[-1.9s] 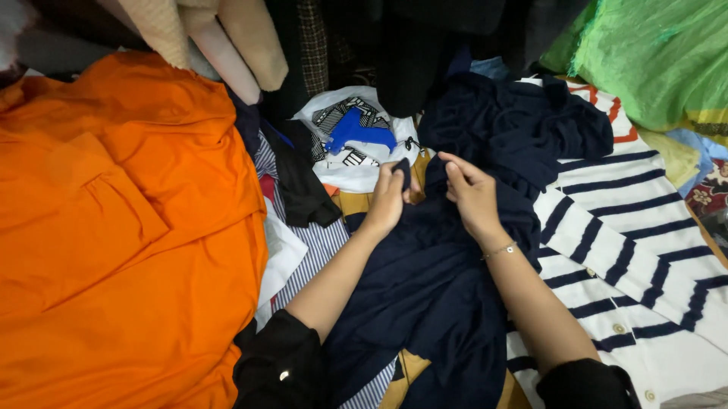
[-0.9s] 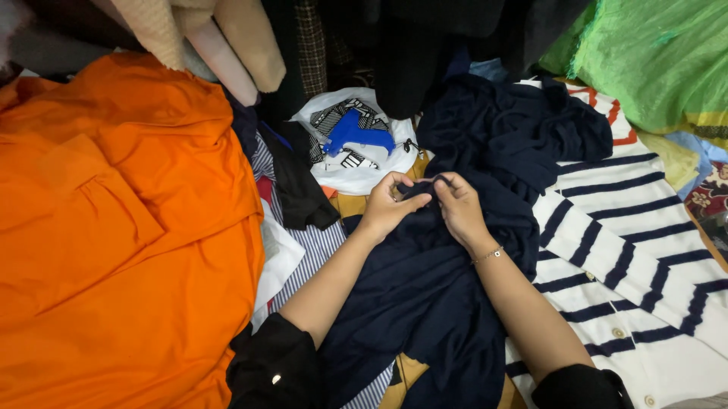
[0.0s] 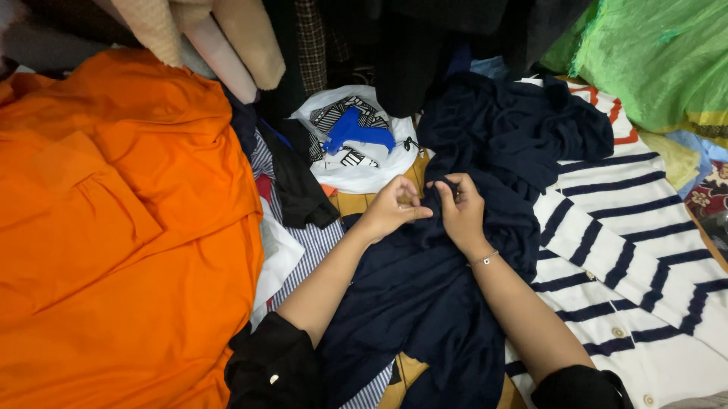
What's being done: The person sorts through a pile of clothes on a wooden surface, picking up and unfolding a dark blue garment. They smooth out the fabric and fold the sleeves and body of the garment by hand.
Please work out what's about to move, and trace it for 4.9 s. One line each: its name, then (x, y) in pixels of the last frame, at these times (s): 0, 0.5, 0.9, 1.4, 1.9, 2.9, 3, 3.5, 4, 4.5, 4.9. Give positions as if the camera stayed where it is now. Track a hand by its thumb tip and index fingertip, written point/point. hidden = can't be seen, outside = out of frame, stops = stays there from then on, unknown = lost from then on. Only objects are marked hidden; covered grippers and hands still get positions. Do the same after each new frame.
left hand: (432, 211)/(415, 191) (405, 181)/(409, 177) (429, 207)/(417, 191) (414, 180)/(408, 178) (401, 171)/(393, 167) (359, 164)/(363, 165) (356, 163)/(361, 164) (361, 151)/(377, 163) (412, 181)/(420, 163) (369, 172)/(379, 151) (415, 197)/(420, 188)
right hand: (438, 181)/(438, 180) (439, 182)/(441, 180) (447, 178)/(456, 173) (427, 189)/(426, 186) (424, 193)/(424, 187) (467, 169)/(474, 159) (475, 164)/(480, 157) (472, 172)/(476, 154) (437, 185)/(456, 149) (467, 190)/(442, 171) (472, 201)/(474, 181)

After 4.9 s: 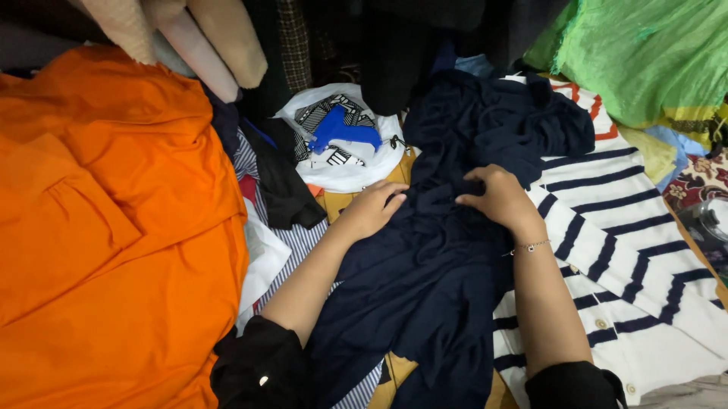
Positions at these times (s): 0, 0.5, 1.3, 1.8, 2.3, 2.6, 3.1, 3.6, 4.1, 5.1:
dark navy blue garment: (444, 233) (437, 242) (446, 234) (455, 222) (489, 226) (500, 225) (522, 222) (522, 204) (536, 197) (524, 176)
left hand: (404, 196)/(409, 187) (406, 182)/(408, 179) (429, 212)/(413, 190) (403, 167)/(399, 150) (464, 191)/(413, 140) (465, 252)/(429, 173) (411, 191)/(409, 183) (498, 281)/(498, 248) (415, 170)/(418, 159) (400, 169)/(404, 171)
right hand: (461, 199)/(463, 179) (412, 205)/(399, 195) (479, 186)/(472, 197) (522, 171)/(498, 172) (564, 196)/(578, 186) (549, 243)/(558, 223) (653, 181)/(630, 171) (583, 255)/(592, 189) (702, 184)/(694, 164) (660, 174)/(691, 157)

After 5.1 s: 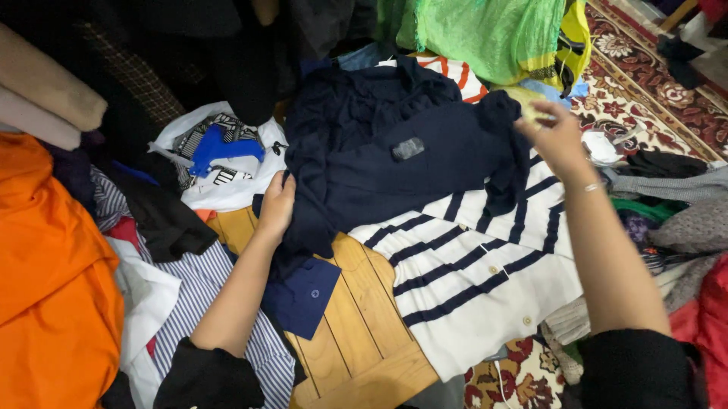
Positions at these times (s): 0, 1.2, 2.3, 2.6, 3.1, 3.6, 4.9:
dark navy blue garment: (392, 153) (420, 187) (442, 232) (434, 230) (416, 221) (425, 195) (418, 167)
left hand: (290, 174)/(298, 174) (366, 264)/(405, 251) outside/(458, 375) (421, 234)/(426, 226) (367, 199)/(365, 193) (377, 179)/(369, 182) (426, 170)/(437, 140)
right hand: (513, 124)/(533, 103) outside (661, 266)/(657, 264) (555, 192)/(554, 186) (451, 142)/(468, 130) (515, 61)/(524, 68) (461, 36)/(462, 34)

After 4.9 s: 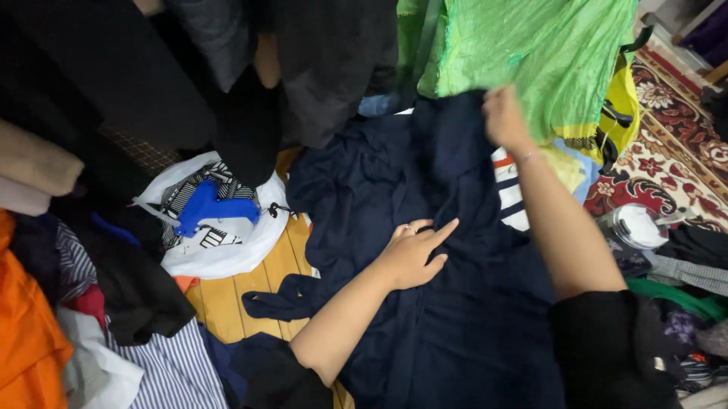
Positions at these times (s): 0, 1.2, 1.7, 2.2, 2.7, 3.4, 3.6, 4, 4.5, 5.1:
dark navy blue garment: (432, 256) (449, 284) (451, 288) (448, 280) (460, 263) (462, 259) (457, 257) (460, 255) (475, 263) (459, 258)
left hand: (441, 256)/(456, 221) (372, 242)/(371, 214) (378, 284)/(366, 258) (408, 259)/(416, 254) (520, 227)/(527, 206) (511, 217)/(519, 207) (502, 205)/(509, 198) (495, 190)/(499, 190) (542, 236)/(539, 181) (448, 182)/(446, 152)
right hand: (492, 99)/(493, 97) (546, 133)/(553, 130) (523, 228)/(529, 207) (584, 212)/(578, 197) (552, 240)/(559, 209) (593, 225)/(642, 213) (614, 242)/(652, 226) (625, 238)/(626, 242) (562, 248)/(566, 225) (640, 238)/(648, 239)

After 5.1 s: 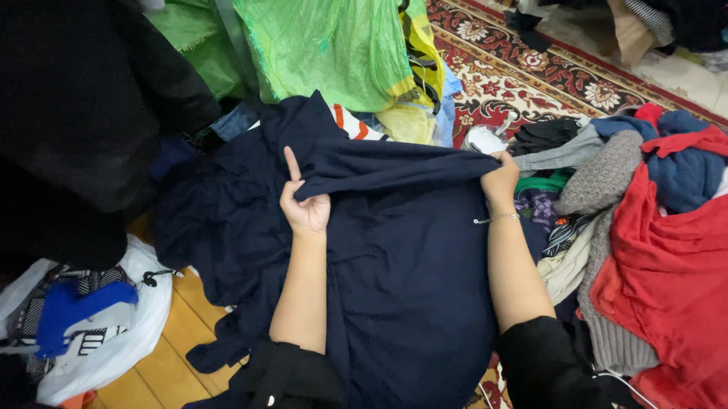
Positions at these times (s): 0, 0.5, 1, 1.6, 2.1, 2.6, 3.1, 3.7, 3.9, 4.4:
dark navy blue garment: (341, 244) (346, 242) (345, 255) (342, 277) (337, 273) (336, 261) (356, 251) (357, 243) (351, 248) (351, 243)
left hand: (302, 183)/(291, 156) (314, 171)/(299, 154) (318, 174)/(298, 146) (287, 193)/(273, 171) (336, 202)/(346, 193) (397, 209)/(406, 195) (340, 171)/(349, 165) (382, 184)/(391, 161) (362, 172)/(368, 156) (201, 217)/(183, 215)
right hand: (481, 158)/(487, 157) (477, 198)/(499, 171) (550, 205)/(554, 190) (569, 319)/(582, 311) (500, 255)/(502, 250) (519, 242)/(524, 235) (550, 228)/(554, 226) (538, 227)/(545, 225) (479, 221)/(475, 222) (310, 342)/(311, 316)

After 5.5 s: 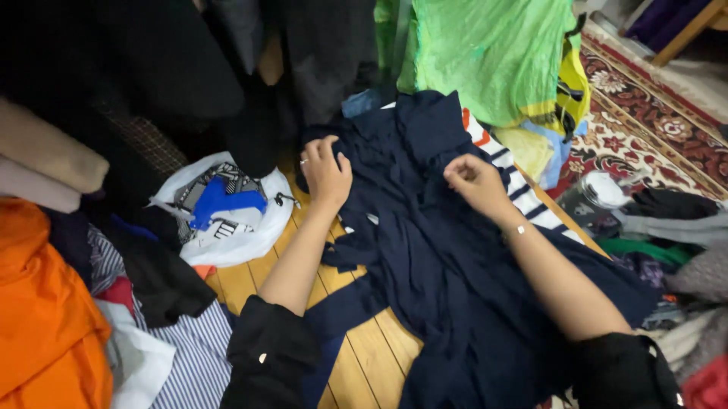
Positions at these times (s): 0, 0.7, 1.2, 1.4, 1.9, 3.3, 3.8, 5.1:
dark navy blue garment: (449, 250) (429, 222) (422, 214) (425, 213) (433, 231) (449, 264) (457, 246) (452, 272)
left hand: (339, 155)/(335, 138) (322, 139)/(309, 126) (339, 138)/(333, 145) (320, 133)/(311, 123) (356, 159)/(350, 137) (385, 253)/(380, 259) (370, 222)/(367, 224) (370, 279)/(356, 272)
right hand: (445, 174)/(447, 170) (421, 102)/(435, 105) (433, 94)/(434, 91) (422, 98)/(420, 94) (416, 169)/(420, 143) (470, 201)/(465, 201) (541, 140)/(539, 134) (430, 240)/(425, 235)

